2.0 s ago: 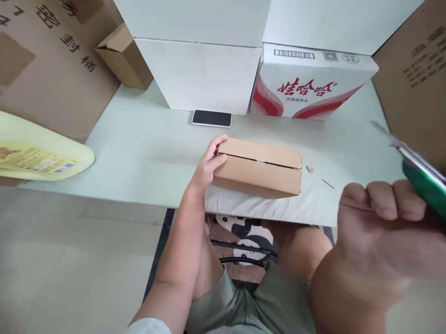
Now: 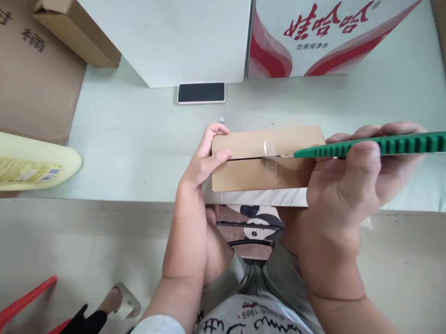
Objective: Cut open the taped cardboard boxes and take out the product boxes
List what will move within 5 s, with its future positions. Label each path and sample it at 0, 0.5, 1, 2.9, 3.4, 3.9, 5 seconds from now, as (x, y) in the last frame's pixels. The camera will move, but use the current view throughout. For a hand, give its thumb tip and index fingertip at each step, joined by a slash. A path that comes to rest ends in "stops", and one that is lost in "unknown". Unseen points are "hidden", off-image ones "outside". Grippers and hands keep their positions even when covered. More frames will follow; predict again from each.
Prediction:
brown cardboard box: (265, 160) (265, 160) (268, 159) (272, 168) (273, 167) (281, 167) (269, 190)
green utility knife: (362, 147) (368, 149) outside (341, 152) stops
pink cartoon product box: hidden hidden hidden (275, 173) (275, 173) (275, 173) (265, 174)
left hand: (230, 153)/(226, 134) (231, 152)/(225, 134) (230, 146)/(225, 133) (219, 196)/(220, 176) unknown
right hand: (360, 139)/(390, 132) (352, 145)/(398, 131) outside unknown

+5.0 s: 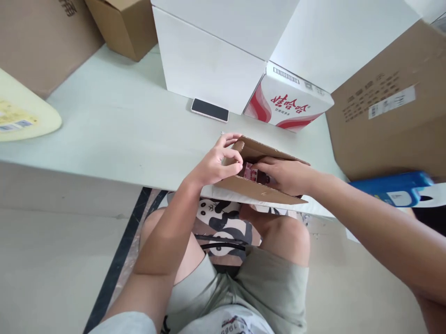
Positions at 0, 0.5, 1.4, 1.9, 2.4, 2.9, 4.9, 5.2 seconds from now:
brown cardboard box: (263, 176) (262, 176) (279, 177) (273, 179) (251, 156) (243, 149) stops
pink cartoon product box: (255, 173) (253, 170) (272, 164) (278, 161) (322, 131) (332, 165) (320, 120) (322, 160)
left hand: (242, 169)/(238, 172) (241, 168)/(238, 172) (255, 191)/(256, 155) (245, 198)/(252, 135) (233, 177)/(226, 126) (221, 166)/(200, 115) unknown
right hand: (266, 183)/(249, 168) (260, 178)/(245, 168) (276, 177)/(254, 155) (276, 191)/(266, 142) (325, 159)/(374, 101) (332, 182)/(358, 147) (328, 131)/(346, 107) (319, 167)/(335, 159)

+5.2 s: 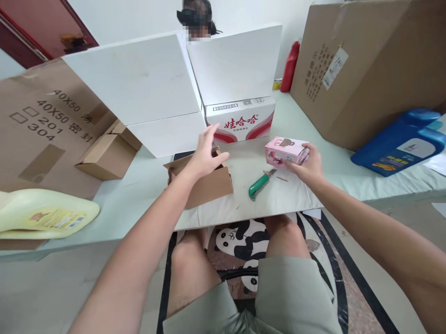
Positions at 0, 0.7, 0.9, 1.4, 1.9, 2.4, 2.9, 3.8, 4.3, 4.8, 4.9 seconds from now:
brown cardboard box: (203, 180) (203, 174) (206, 171) (208, 164) (214, 162) (228, 165) (240, 146) (283, 125) (279, 109) (275, 102) (253, 126)
pink cartoon product box: (286, 154) (292, 143) (289, 142) (290, 129) (283, 100) (283, 100) (283, 100) (283, 100) hidden hidden hidden
left hand: (226, 155)/(219, 125) (183, 175)/(182, 169) (187, 172)/(186, 166) (187, 169)/(193, 161) (194, 165)/(196, 162) (205, 163)/(207, 161) (194, 152)/(197, 142) (216, 182)/(217, 175) stops
right hand: (288, 162)/(304, 146) (293, 159)/(298, 151) (289, 160)/(288, 158) (289, 141)/(287, 142) unknown

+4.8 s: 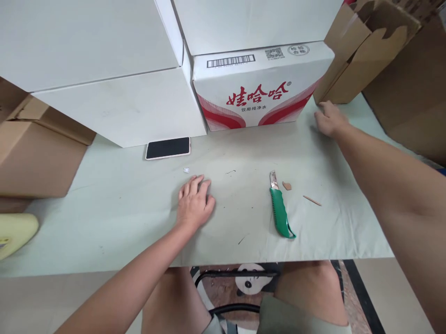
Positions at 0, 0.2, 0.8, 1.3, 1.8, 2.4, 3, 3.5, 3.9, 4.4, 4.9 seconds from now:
brown cardboard box: (359, 54) (315, 109) stops
green utility knife: (280, 209) (280, 209) (280, 209) (280, 209) (280, 209) (280, 209) (280, 209) (280, 209) (280, 209) (278, 199) (305, 274)
brown cardboard box: (36, 160) (36, 160) (36, 160) (36, 160) (36, 160) (22, 173) (43, 195) (111, 233) (133, 224) (199, 218) (198, 238)
left hand: (207, 195)/(209, 183) (207, 196)/(210, 183) (211, 198)/(214, 184) (171, 211)/(169, 223) (99, 232)/(93, 232) (64, 254)/(46, 256) (47, 258)/(31, 266) (69, 228)/(71, 228) (112, 209)/(103, 203) (159, 200)/(155, 193) (160, 216)/(168, 199)
right hand: (313, 113)/(316, 107) (306, 132)/(304, 121) (325, 187)/(312, 183) (318, 220)/(309, 198) (167, 189)/(172, 182) outside (72, 217)/(61, 195) (240, 235)/(247, 205) (281, 227)/(291, 205) (276, 213)/(282, 192) (305, 292)/(314, 266)

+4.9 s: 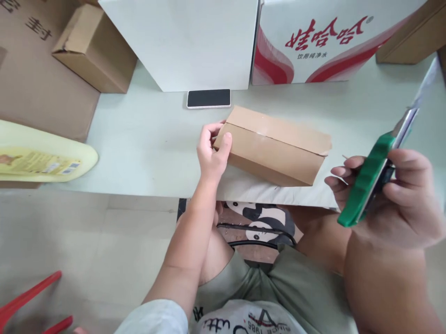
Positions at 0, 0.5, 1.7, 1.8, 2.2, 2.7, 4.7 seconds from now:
green utility knife: (376, 167) (420, 237) (338, 152) (333, 154) (334, 171) (325, 177) (361, 192)
brown cardboard box: (273, 146) (266, 148) (265, 153) (266, 153) (272, 155) (270, 154) (278, 151)
left hand: (232, 132)/(225, 129) (233, 132)/(227, 129) (228, 150)/(221, 153) (229, 151)/(221, 154) (229, 155)/(229, 131) (229, 152)/(234, 137) (227, 151)/(230, 142)
right hand: (374, 178)/(389, 159) outside/(428, 238) (359, 165)/(353, 148) (364, 168)/(345, 151) (340, 177)/(328, 166) (328, 183)/(322, 171) (315, 194)/(311, 188)

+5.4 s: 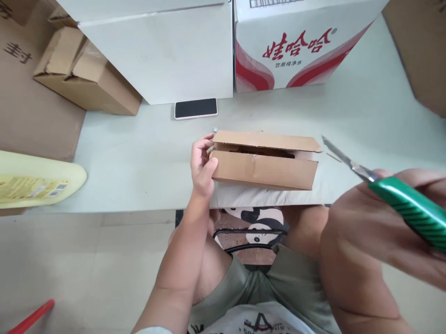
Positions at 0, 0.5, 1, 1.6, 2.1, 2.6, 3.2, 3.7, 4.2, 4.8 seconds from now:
green utility knife: (418, 185) outside (317, 168) (321, 152) (321, 152) (321, 152) (321, 152) (321, 152) hidden hidden
brown cardboard box: (265, 161) (259, 160) (268, 162) (268, 164) (271, 164) (272, 164) (279, 162) (279, 170) (273, 182) (269, 190)
yellow WATER product box: hidden (277, 163) (277, 163) (277, 163) (277, 163) (277, 163) (277, 163) (277, 163) (268, 178) (269, 180)
left hand: (216, 160)/(213, 146) (214, 160)/(216, 156) (222, 181)/(222, 179) (230, 188)/(240, 173) (240, 186)/(243, 175) (243, 196)/(234, 173) (224, 193)/(220, 172) (237, 196)/(227, 178) (247, 215)/(236, 197) (246, 217)/(234, 203)

